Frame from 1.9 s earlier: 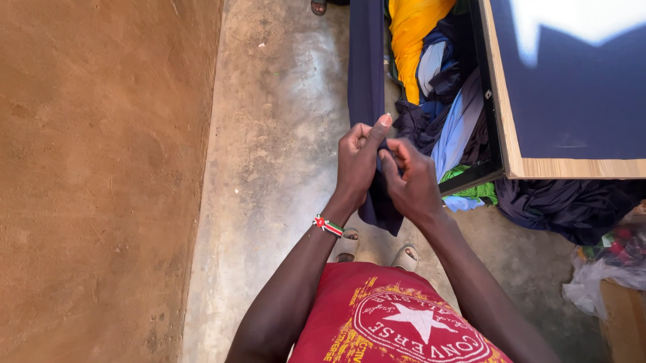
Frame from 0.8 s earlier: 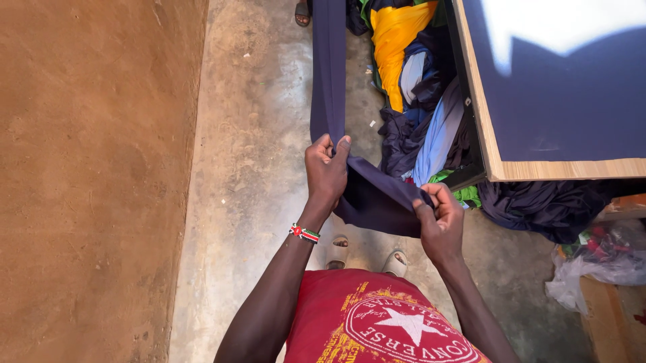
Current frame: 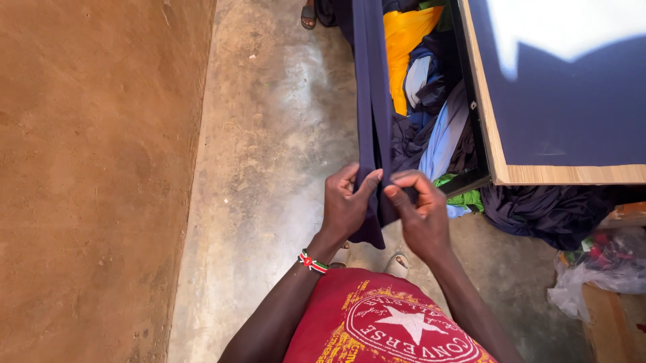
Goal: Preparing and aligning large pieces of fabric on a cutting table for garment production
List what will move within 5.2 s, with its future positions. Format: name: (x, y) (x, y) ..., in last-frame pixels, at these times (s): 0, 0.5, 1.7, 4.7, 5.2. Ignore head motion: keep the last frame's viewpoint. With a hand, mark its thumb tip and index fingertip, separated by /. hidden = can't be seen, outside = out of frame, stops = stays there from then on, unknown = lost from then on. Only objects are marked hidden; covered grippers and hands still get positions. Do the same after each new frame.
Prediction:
large navy blue fabric sheet: (373, 106) (363, 104) (354, 109) (321, 61) (512, 56)
left hand: (377, 170)/(368, 184) (376, 180)/(372, 186) (362, 196)/(369, 197) (63, 132)/(70, 137) (311, 138)/(306, 140)
right hand: (392, 186)/(397, 184) (384, 196)/(393, 196) (368, 210)/(370, 202) (548, 86)/(549, 111) outside

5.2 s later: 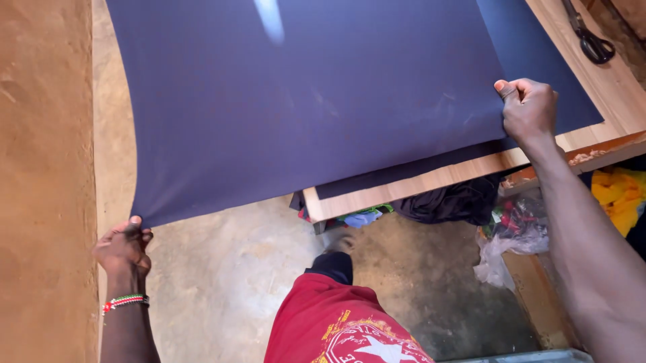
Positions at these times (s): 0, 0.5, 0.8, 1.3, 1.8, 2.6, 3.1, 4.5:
large navy blue fabric sheet: (308, 96) (381, 38) (434, 35) (467, 30) (477, 64) (468, 73) (476, 69) (500, 86)
left hand: (139, 219)/(130, 225) (220, 177)/(217, 185) (271, 167)/(270, 173) (301, 165)/(310, 174) (323, 180)/(329, 189) (319, 181)/(322, 188) (322, 181)/(324, 188) (340, 189)/(343, 198)
right hand: (497, 81)/(503, 103) (556, 62)/(569, 79) (605, 43)/(608, 56) (622, 10)/(627, 23) (609, 44)/(619, 59) (605, 83)/(608, 82) (612, 89)/(615, 90) outside

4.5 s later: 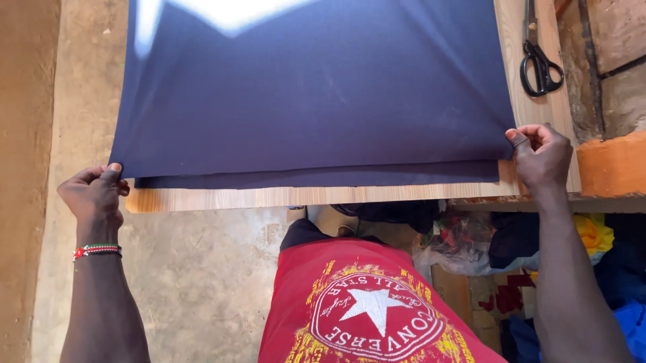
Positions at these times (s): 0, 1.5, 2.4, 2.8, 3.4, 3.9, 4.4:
large navy blue fabric sheet: (313, 86) (302, 77) (309, 85) (310, 87) (313, 100) (308, 103) (313, 107)
left hand: (118, 163)/(114, 174) (130, 169)/(129, 174) (129, 173)/(129, 180) (127, 182)/(125, 187) (126, 188)/(125, 194) stops
right hand: (509, 131)/(515, 135) (480, 134)/(487, 139) (494, 148)/(501, 149) (497, 150)/(505, 150) (496, 162)/(503, 163) (491, 167)/(500, 166) (492, 167)/(501, 166)

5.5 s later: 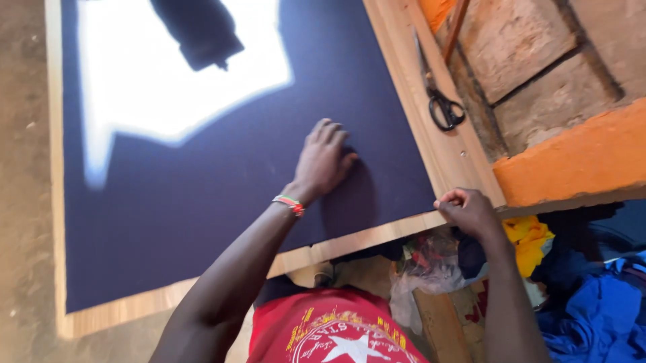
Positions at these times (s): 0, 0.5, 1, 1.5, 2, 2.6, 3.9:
large navy blue fabric sheet: (232, 136) (225, 110) (239, 119) stops
left hand: (355, 157)/(348, 134) (410, 160)/(398, 123) (422, 163)/(421, 127) (421, 180)/(421, 155) (154, 229)/(133, 228) (118, 261)/(70, 252) (191, 199)/(156, 174)
right hand: (438, 208)/(440, 205) (437, 194)/(439, 194) (351, 111)/(366, 78) (369, 126)/(387, 96) (392, 165)/(411, 143) (392, 169)/(417, 148) (387, 177)/(410, 156)

